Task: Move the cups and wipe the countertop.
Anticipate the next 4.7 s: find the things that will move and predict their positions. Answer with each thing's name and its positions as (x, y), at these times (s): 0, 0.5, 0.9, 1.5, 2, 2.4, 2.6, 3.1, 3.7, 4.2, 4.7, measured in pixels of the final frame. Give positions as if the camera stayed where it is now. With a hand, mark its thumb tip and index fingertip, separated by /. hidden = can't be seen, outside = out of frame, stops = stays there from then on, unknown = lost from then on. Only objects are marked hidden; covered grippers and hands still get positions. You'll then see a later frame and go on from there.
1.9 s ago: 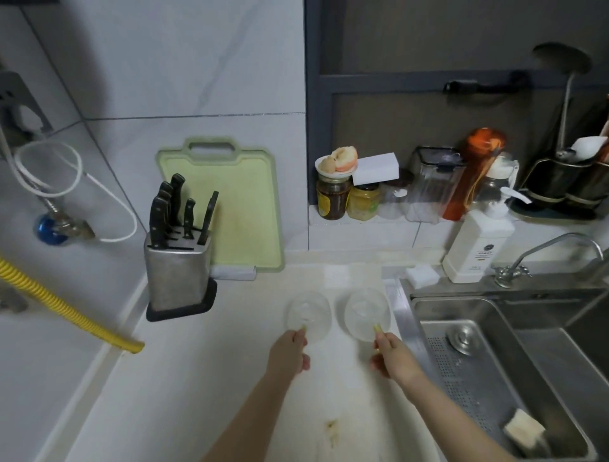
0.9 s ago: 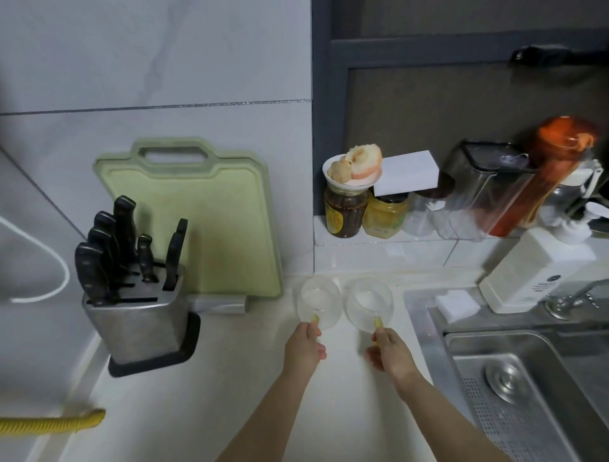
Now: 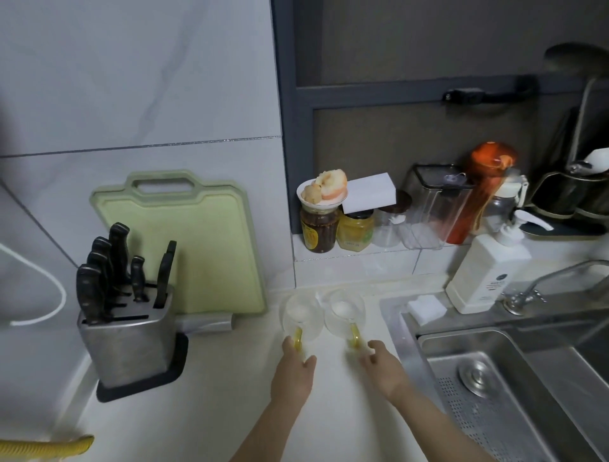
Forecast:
left hand: (309, 354)/(291, 338) (412, 441)/(399, 451) outside outside outside outside outside outside outside outside outside
right hand: (361, 354)/(366, 343) (450, 442)/(445, 430) outside outside outside outside outside outside outside outside outside/(345, 458)

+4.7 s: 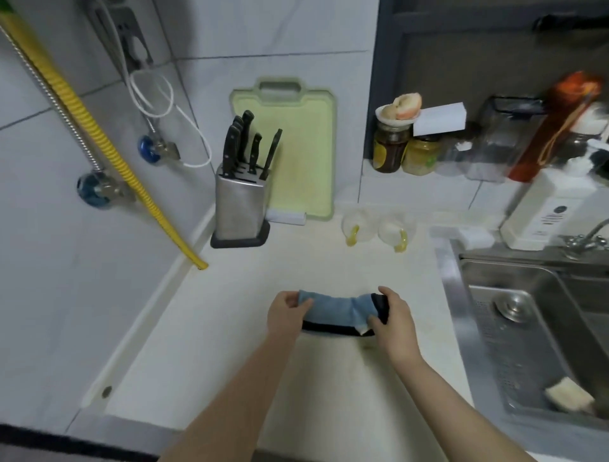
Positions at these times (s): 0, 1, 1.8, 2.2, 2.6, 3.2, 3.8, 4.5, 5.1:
blue cloth with black trim: (341, 312) (313, 282) (251, 277) (332, 281) (416, 305) (405, 338) (279, 345) (230, 354) (395, 379)
left hand: (310, 300)/(299, 297) (306, 291)/(302, 274) (245, 287)/(239, 268) (327, 293)/(327, 276) (405, 335)/(405, 316) (398, 352)/(396, 327) (265, 363)/(268, 335) (219, 378)/(220, 347) (392, 406)/(387, 372)
right hand: (375, 320)/(379, 288) (311, 292)/(313, 272) (249, 288)/(250, 272) (332, 292)/(333, 274) (420, 318)/(422, 296) (409, 359)/(408, 331) (270, 370)/(275, 340) (225, 381)/(230, 354) (405, 415)/(404, 380)

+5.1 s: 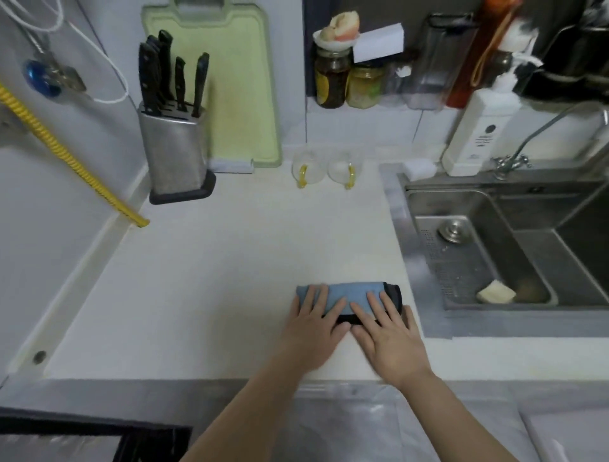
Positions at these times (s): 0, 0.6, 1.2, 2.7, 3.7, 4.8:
blue cloth with black trim: (348, 300) (370, 322) (157, 326) (305, 341) (502, 353) outside
left hand: (344, 321)/(340, 294) (368, 344)/(363, 311) (151, 346)/(150, 316) (298, 364)/(299, 330) (483, 378)/(497, 341) outside
right hand: (356, 325)/(355, 297) (376, 348)/(377, 317) (156, 352)/(159, 322) (324, 374)/(319, 362) (551, 393)/(536, 361) outside

